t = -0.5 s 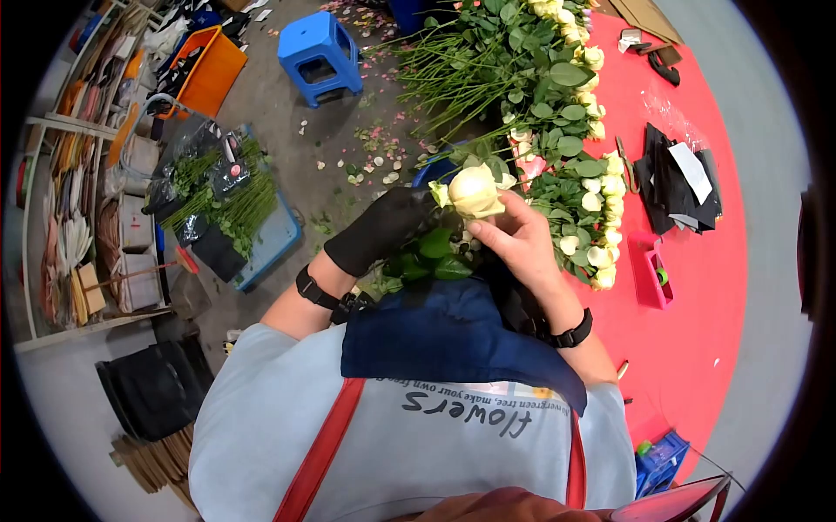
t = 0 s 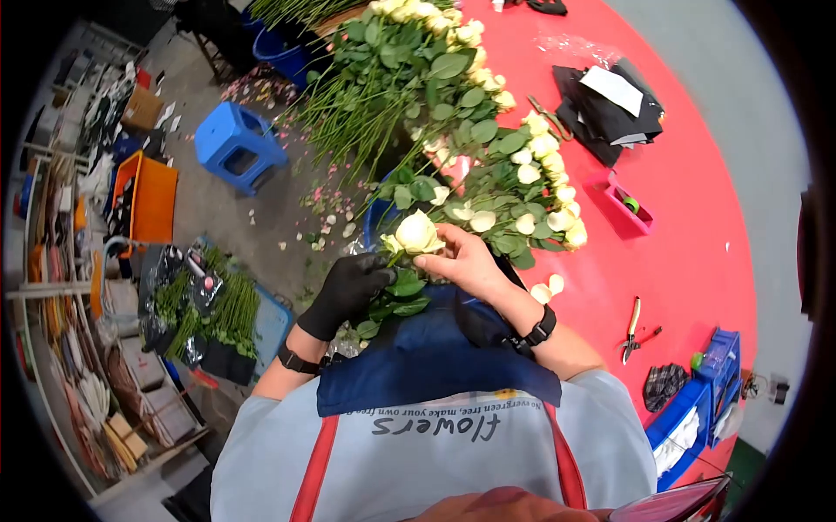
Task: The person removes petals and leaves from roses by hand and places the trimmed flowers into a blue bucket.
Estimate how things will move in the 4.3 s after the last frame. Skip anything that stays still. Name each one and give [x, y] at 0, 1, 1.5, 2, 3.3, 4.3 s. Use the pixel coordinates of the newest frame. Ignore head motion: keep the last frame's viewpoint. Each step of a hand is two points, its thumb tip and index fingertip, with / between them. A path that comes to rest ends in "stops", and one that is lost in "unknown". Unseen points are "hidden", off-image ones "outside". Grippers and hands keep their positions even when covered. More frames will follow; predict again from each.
pale yellow rose with leafy stem: [573, 234] [590, 223] [619, 208] [490, 197] [325, 122] [331, 243]
left hand: [391, 275]/[394, 267] [527, 225]/[528, 208] [502, 221]/[504, 208] [460, 229]/[462, 224] [357, 153]/[363, 143] [343, 264]/[356, 256]
right hand: [418, 258]/[418, 235] [560, 229]/[553, 230] [584, 219]/[582, 211] [497, 247]/[496, 237] [403, 218]/[405, 203] [372, 230]/[378, 225]

